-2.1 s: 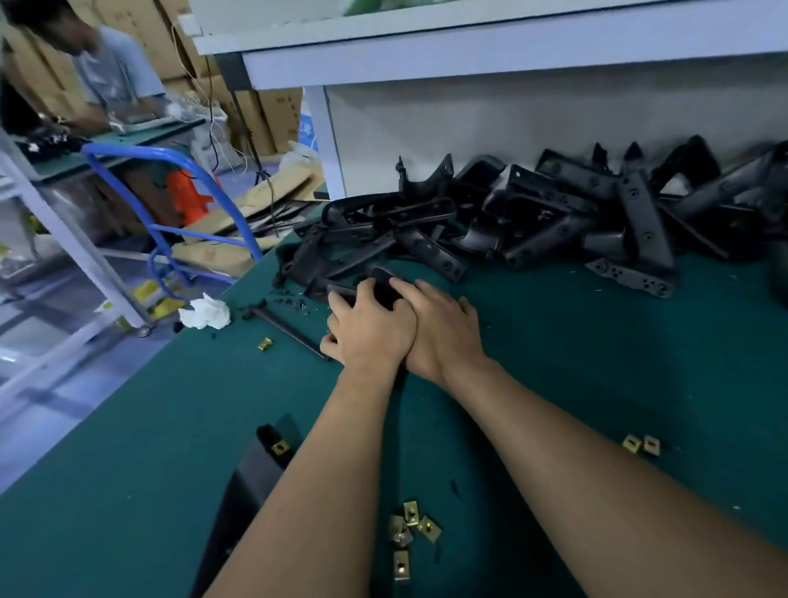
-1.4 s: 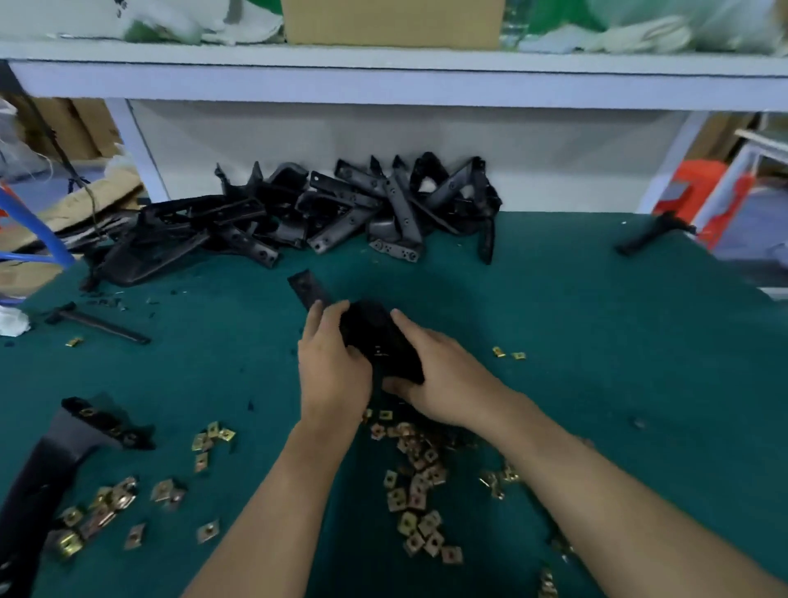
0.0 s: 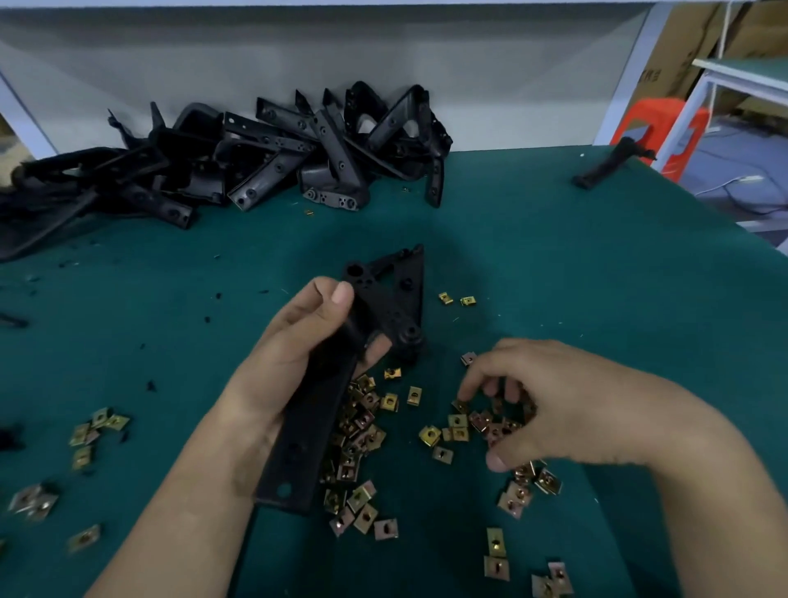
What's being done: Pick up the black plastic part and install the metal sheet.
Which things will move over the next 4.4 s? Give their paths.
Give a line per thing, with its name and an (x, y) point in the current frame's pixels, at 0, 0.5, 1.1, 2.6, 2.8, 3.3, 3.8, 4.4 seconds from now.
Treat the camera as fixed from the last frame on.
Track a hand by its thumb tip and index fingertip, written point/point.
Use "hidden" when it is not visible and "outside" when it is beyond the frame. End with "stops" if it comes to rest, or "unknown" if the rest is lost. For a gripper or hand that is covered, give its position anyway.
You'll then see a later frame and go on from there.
black angled plastic bracket: (339, 358) (351, 376) (362, 395) (364, 396) (364, 397) (341, 372) (342, 366) (344, 372)
brass metal clip: hidden (485, 393) hidden (419, 325) (412, 332) (372, 294) (373, 294) (381, 304)
left hand: (357, 289)/(341, 312) (381, 329)/(386, 291) (403, 343)/(410, 312) (408, 343)/(419, 306) (407, 345)/(416, 303) (366, 306)/(381, 283) (363, 306)/(377, 278) (372, 313)/(381, 267)
right hand: (479, 474)/(454, 400) (467, 410)/(483, 404) (439, 365)/(431, 361) (430, 323)/(424, 316) (422, 325)/(431, 332) (452, 347)/(408, 304) (434, 349)/(408, 328) (425, 331)/(411, 327)

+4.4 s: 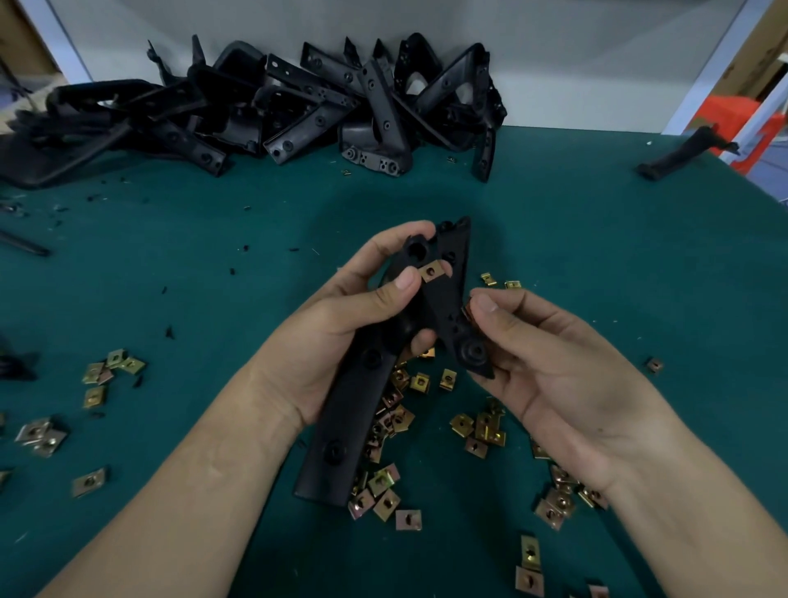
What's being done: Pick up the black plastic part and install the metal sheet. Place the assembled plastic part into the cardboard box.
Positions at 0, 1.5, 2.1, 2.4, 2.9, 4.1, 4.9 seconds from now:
black angled plastic bracket: (382, 343) (394, 342) outside hidden outside hidden hidden
black angled plastic bracket: (453, 240) (453, 240) (453, 240) (453, 240) (453, 240) (417, 248) (409, 382)
brass metal clip: (432, 271) (433, 251) outside hidden hidden hidden hidden
left hand: (422, 279)/(438, 228) (424, 264)/(434, 211) outside outside outside (365, 254)/(341, 220) (455, 298)/(477, 329)
right hand: (482, 307)/(463, 302) (450, 321)/(468, 301) outside unknown

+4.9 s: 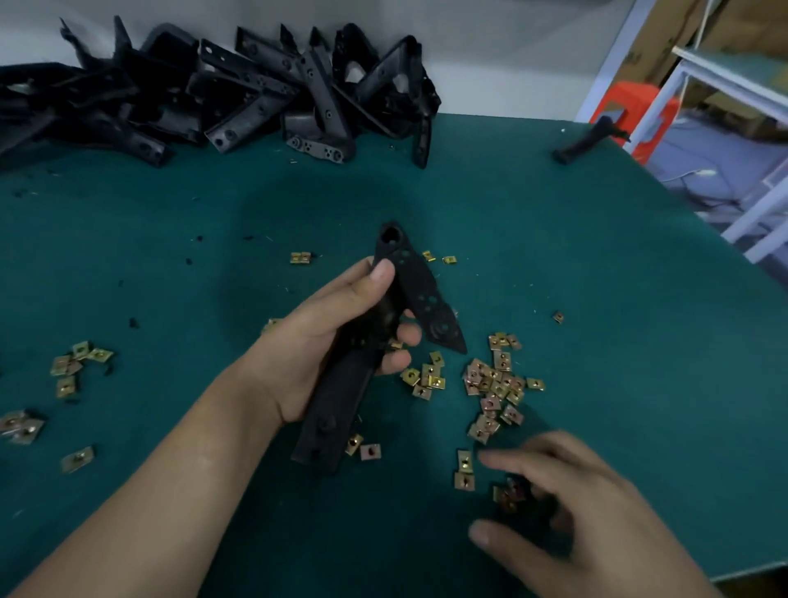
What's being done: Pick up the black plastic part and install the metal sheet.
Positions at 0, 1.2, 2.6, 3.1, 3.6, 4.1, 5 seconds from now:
black angled plastic bracket: (363, 343) (344, 341) (332, 337) (336, 343) (336, 344) (337, 358) (320, 324)
brass metal clip: hidden (415, 279) (404, 273) (406, 279) (411, 284) (401, 305) (364, 250)
left hand: (394, 271)/(415, 295) (378, 280)/(392, 266) (372, 280)/(381, 268) (379, 289)/(387, 275) (383, 295)/(390, 282) (396, 323)/(390, 302) (367, 265)/(366, 264)
right hand: (469, 560)/(459, 485) (421, 272)/(402, 272) (428, 278)/(400, 268) (421, 287)/(413, 269) (426, 286)/(412, 269) (419, 309)/(413, 291) (430, 277)/(413, 261)

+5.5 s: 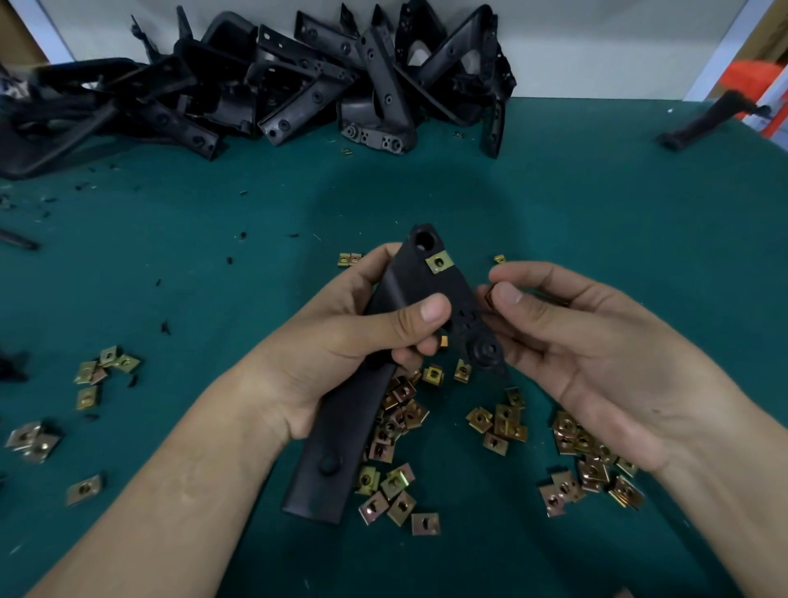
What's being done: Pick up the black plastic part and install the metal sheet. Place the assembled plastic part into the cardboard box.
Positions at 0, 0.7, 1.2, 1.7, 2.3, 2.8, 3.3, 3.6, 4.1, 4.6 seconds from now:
black angled plastic bracket: (369, 364) (372, 363) (378, 370) (509, 303) outside outside hidden hidden hidden hidden
black angled plastic bracket: (385, 81) (385, 81) (385, 81) (385, 81) (385, 81) (385, 81) (385, 81) (376, 76) (366, 95) (408, 186)
black angled plastic bracket: hidden hidden hidden hidden hidden hidden (295, 101) (295, 101) (314, 104) (350, 186)
brass metal clip: (440, 261) (438, 261) (450, 276) (574, 199) hidden hidden hidden hidden hidden hidden
brass metal clip: (489, 296) (487, 309) (471, 336) (629, 263) hidden hidden hidden hidden hidden hidden
left hand: (447, 316)/(442, 280) (450, 316)/(444, 276) (452, 330)/(449, 285) (563, 301)/(523, 209) outside unknown
right hand: (514, 304)/(492, 279) (501, 301)/(490, 312) (482, 326)/(489, 359) (608, 298)/(614, 261) outside outside (390, 197)/(408, 166) (365, 148)/(410, 94) (352, 154)/(388, 98) (387, 273)/(428, 187)

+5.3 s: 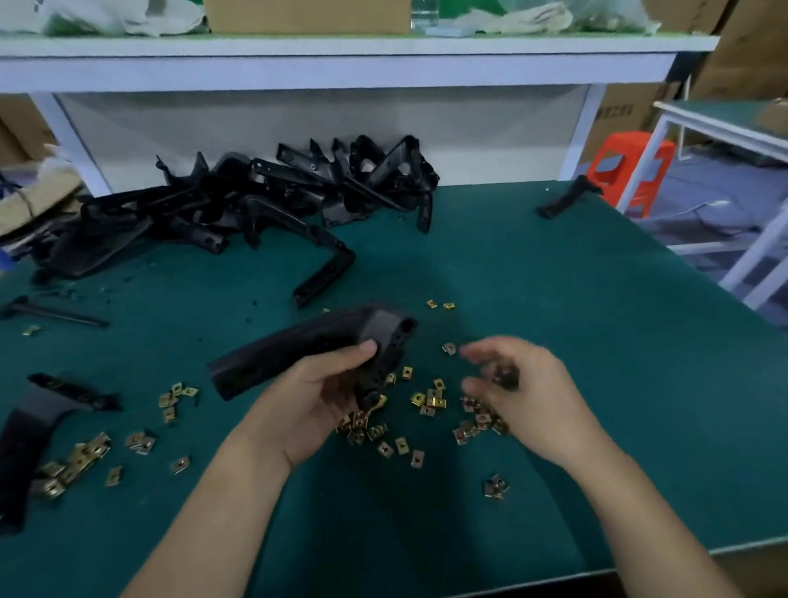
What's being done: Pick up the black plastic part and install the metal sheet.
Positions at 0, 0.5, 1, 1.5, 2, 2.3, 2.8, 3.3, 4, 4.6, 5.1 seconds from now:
black angled plastic bracket: (326, 338) (335, 340) (318, 311) (326, 313) (321, 311) (322, 312) (325, 313) (318, 313) (317, 301) (308, 308) (310, 321)
brass metal clip: hidden hidden hidden (398, 296) (391, 296) (391, 299) (393, 300) (391, 299) (385, 314) (381, 312) (377, 309)
left hand: (376, 351)/(393, 342) (378, 337)/(388, 330) (356, 304)/(375, 299) (365, 307)/(386, 300) (358, 305)/(379, 298) (359, 305)/(381, 298) (364, 308)/(384, 299) (363, 301)/(375, 293) (350, 291)/(343, 292) (364, 300)/(357, 293) (353, 301)/(375, 298)
right hand: (457, 383)/(454, 351) (461, 432)/(438, 416) (425, 363)/(413, 354) (402, 298)/(403, 287) (403, 301)/(397, 292) (400, 303)/(389, 287) (400, 302)/(391, 298) (398, 308)/(384, 294) (382, 323)/(374, 319) (375, 327)/(370, 328) (387, 318)/(376, 307)

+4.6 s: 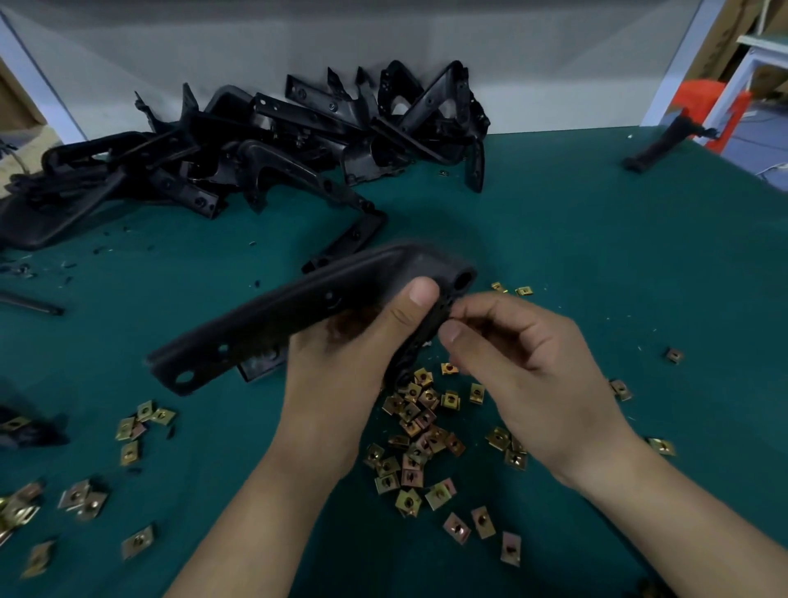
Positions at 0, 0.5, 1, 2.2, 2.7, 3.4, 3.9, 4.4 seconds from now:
black angled plastic bracket: (332, 300) (336, 320) (346, 323) (362, 327) (323, 320) (321, 321) (334, 320) (342, 322)
brass metal clip: (457, 308) (452, 305) (461, 308) (461, 326) (410, 286) (409, 287) (425, 284) (431, 284)
brass metal clip: hidden hidden hidden hidden (457, 349) (449, 340) (440, 338) (439, 347)
left hand: (428, 287)/(407, 274) (407, 288)/(438, 282) (416, 292)/(451, 284) (440, 307)/(467, 307) (387, 278)/(415, 287) (385, 280)/(414, 289) (392, 288)/(429, 293) (386, 286)/(443, 300)
right hand: (440, 330)/(434, 333) (473, 322)/(447, 299) (478, 316)/(451, 297) (481, 344)/(466, 340) (467, 342)/(455, 322) (463, 345)/(436, 327) (455, 356)/(433, 328) (450, 356)/(432, 327)

